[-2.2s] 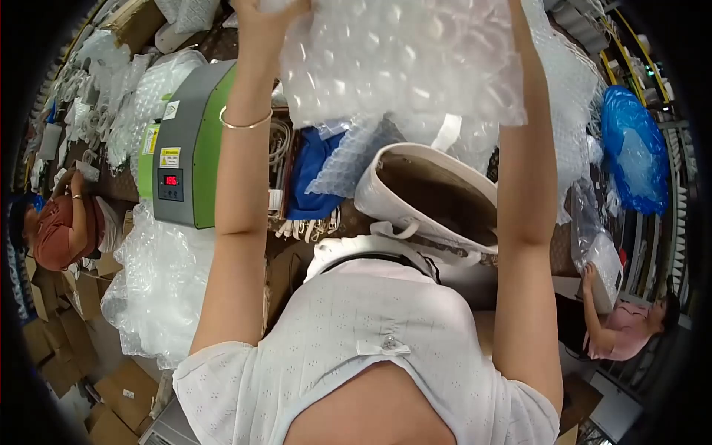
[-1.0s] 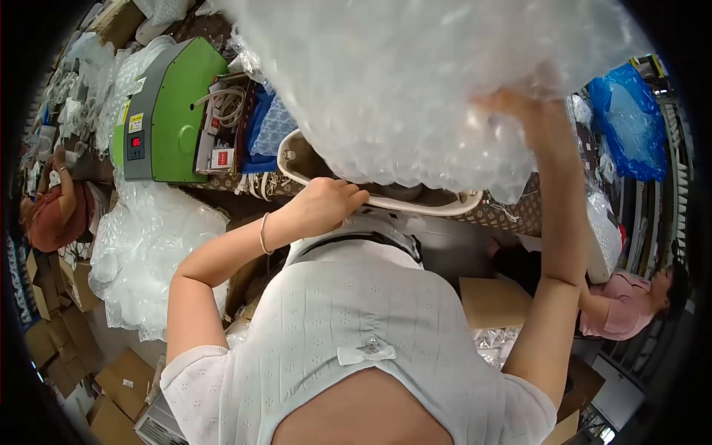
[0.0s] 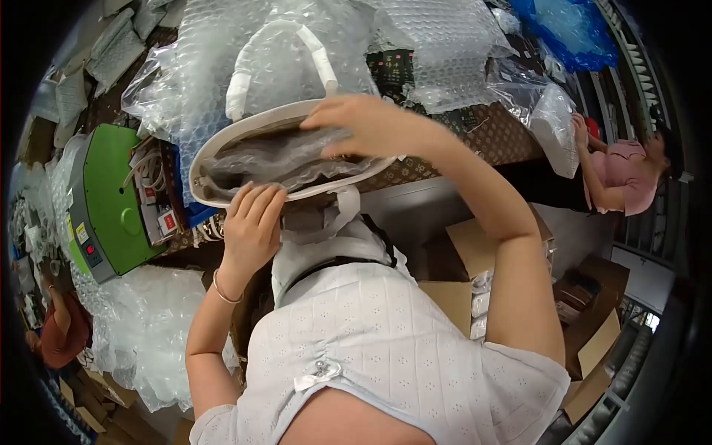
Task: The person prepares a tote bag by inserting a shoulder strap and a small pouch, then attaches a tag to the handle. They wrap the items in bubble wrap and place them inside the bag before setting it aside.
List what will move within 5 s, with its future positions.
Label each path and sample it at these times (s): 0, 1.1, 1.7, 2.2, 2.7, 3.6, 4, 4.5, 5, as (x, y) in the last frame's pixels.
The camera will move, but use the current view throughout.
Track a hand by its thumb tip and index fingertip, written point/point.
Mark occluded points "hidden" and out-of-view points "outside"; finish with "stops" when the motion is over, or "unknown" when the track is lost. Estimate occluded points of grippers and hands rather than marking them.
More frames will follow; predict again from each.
dark hang tag with string: hidden (420, 149) (357, 203) (338, 203) (332, 190) (331, 196) (335, 199) (341, 199) (338, 208)
left hand: (274, 208)/(284, 188) (378, 189)/(381, 184) (352, 196)/(357, 193) (327, 201)/(328, 193) (316, 183)/(308, 173) (326, 192)/(319, 179) (326, 195)/(321, 183) (334, 199)/(331, 187) (240, 147)/(246, 136)
right hand: (328, 143)/(307, 128) (431, 172)/(432, 175) (363, 191)/(360, 198) (389, 188)/(380, 179) (360, 180)/(350, 186) (341, 205)/(337, 205) (343, 209)/(340, 210) (346, 212)/(357, 202) (356, 297)/(352, 278)

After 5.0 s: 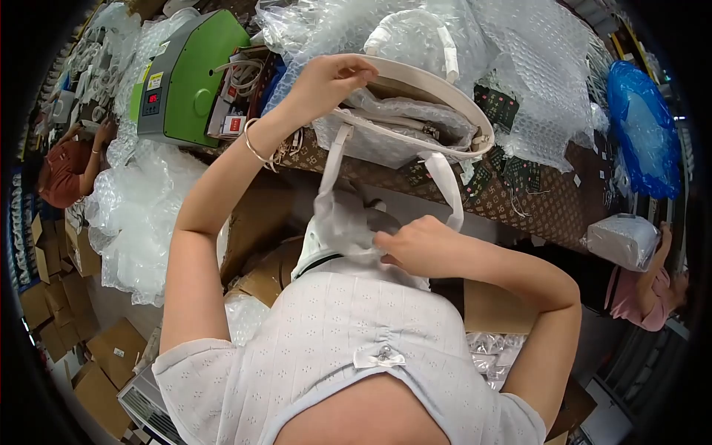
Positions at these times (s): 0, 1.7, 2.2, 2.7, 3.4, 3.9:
white patterned tote bag: (400, 117) (383, 113) (371, 124) (364, 110) (384, 92) (397, 60)
left hand: (368, 74)/(375, 72) (374, 124)/(380, 127) (345, 171)/(352, 172) (341, 138)/(345, 112) (334, 88)/(335, 55) (331, 81)/(346, 46)
right hand: (389, 262)/(393, 244) (418, 11)/(421, 20) (380, 25)/(394, 15) (367, 141)/(364, 139) (369, 140)/(375, 138) (400, 96)/(404, 91)

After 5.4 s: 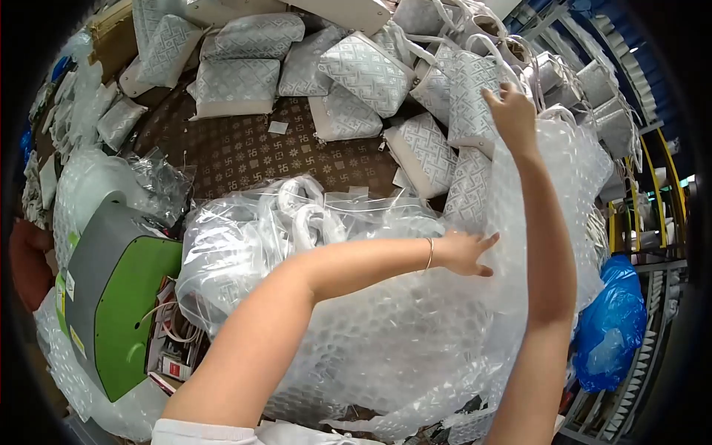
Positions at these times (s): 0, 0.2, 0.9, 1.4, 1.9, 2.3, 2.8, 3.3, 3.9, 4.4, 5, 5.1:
white patterned tote bag: (473, 100) (454, 75) (472, 99) hidden hidden hidden hidden hidden hidden hidden hidden hidden
white patterned tote bag: hidden hidden (614, 128) outside outside outside outside outside outside outside outside outside
small white zip pouch: (365, 72) (365, 72) (390, 99) outside outside outside (290, 438) (299, 416) stops
left hand: (488, 268)/(495, 238) (404, 134)/(404, 134) (364, 70)/(363, 71) outside outside outside outside/(268, 441) (172, 348)/(173, 339) (274, 239)/(280, 229) outside/(257, 417) unknown
right hand: (488, 98)/(509, 91) (451, 100)/(479, 85) (656, 162)/(663, 177) unknown

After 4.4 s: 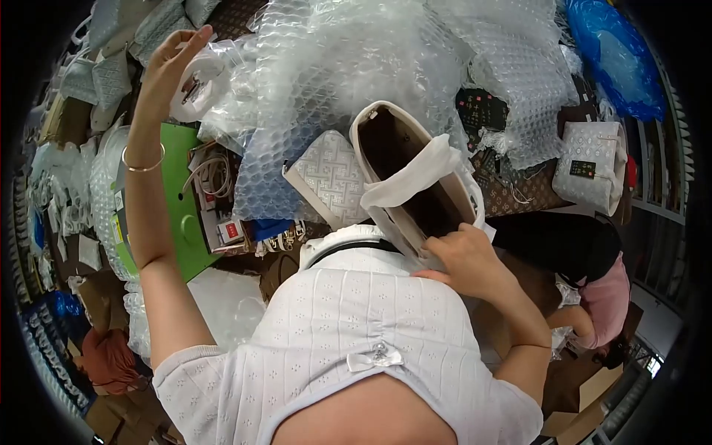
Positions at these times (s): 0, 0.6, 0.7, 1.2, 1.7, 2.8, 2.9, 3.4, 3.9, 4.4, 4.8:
white patterned tote bag: (414, 184) (395, 164) (399, 155) (427, 177) (426, 170) stops
small white zip pouch: (328, 178) (328, 178) (328, 178) (328, 178) (328, 178) (328, 178) (328, 178) (338, 193) (278, 140) (219, 163) (223, 164)
bubble wrap sheet: hidden hidden hidden hidden (368, 77) (225, 106) (220, 125) (219, 135) (211, 132) (201, 143) (234, 140)
coiled white shoulder strap: (198, 87) (338, 94) (294, 107) (452, 200) hidden hidden hidden hidden hidden hidden hidden
left hand: (205, 47)/(204, 45) (279, 74)/(286, 22) (233, 100)/(239, 43) (458, 187)/(471, 166) (437, 139)/(435, 124) (163, 145)/(187, 128) (177, 163)/(195, 151) (194, 187)/(193, 185) (194, 185)/(190, 180) (206, 190)/(211, 182) (212, 195)/(214, 184)
right hand: (431, 274)/(434, 251) (365, 248)/(358, 225) (379, 232)/(370, 211) (588, 87)/(570, 93) (583, 124)/(579, 122) (205, 195)/(205, 183) (227, 197)/(239, 185) (336, 196)/(361, 176) (297, 155)/(309, 102) (214, 137)/(225, 124) (315, 5)/(323, 5)

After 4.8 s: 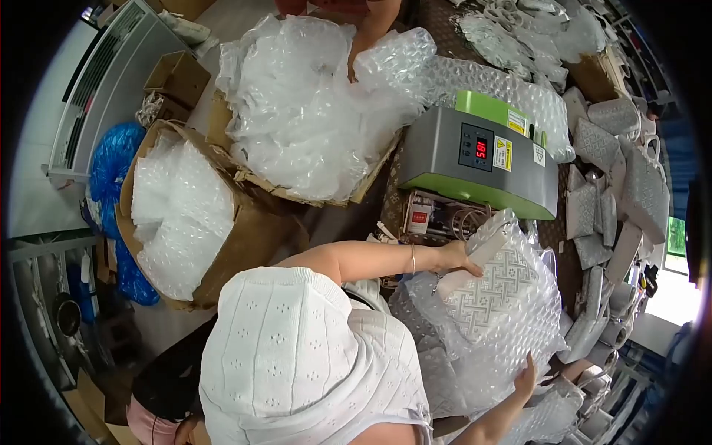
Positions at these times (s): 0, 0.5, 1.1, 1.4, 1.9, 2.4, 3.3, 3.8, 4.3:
white patterned tote bag: (409, 407) (409, 407) (409, 407) (409, 425) (420, 398) (419, 403) (417, 391) (420, 405) (419, 419)
small white zip pouch: (489, 284) (572, 319) outside outside outside outside outside (421, 420) (421, 427)
bubble wrap sheet: (501, 311) (569, 338) outside outside outside outside outside (424, 418) (410, 420)
left hand: (481, 276)/(479, 260) (529, 351)/(537, 316) outside (411, 429)/(397, 438) (394, 433)/(386, 435) (384, 437)/(385, 425) (403, 411)/(416, 412) (403, 408)/(418, 402) (410, 418)/(420, 409)
right hand: (535, 357)/(532, 356) (540, 361)/(554, 372) outside outside outside outside outside (393, 429)/(410, 426) outside

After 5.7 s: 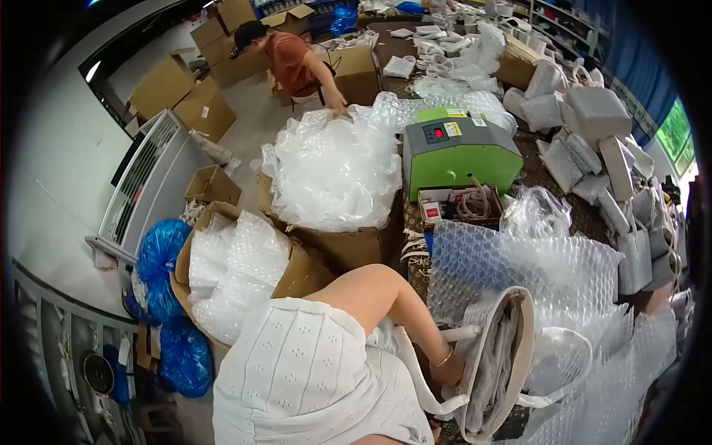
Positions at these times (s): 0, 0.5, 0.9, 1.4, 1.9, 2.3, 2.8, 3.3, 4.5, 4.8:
left hand: (441, 381)/(444, 379) (430, 379)/(433, 376) (430, 388)/(432, 384) (425, 389)/(429, 390) (462, 382)/(469, 380) (450, 384)/(458, 388) (448, 391)/(456, 391) (453, 391)/(456, 389) stops
right hand: (433, 419)/(437, 421) (461, 395)/(466, 397) (459, 398)/(465, 401) (456, 409)/(462, 411) (469, 397)/(475, 397) (462, 391)/(465, 387) (459, 398)/(461, 392) (459, 397)/(461, 392) (463, 391)/(465, 388) (465, 392)/(467, 389)

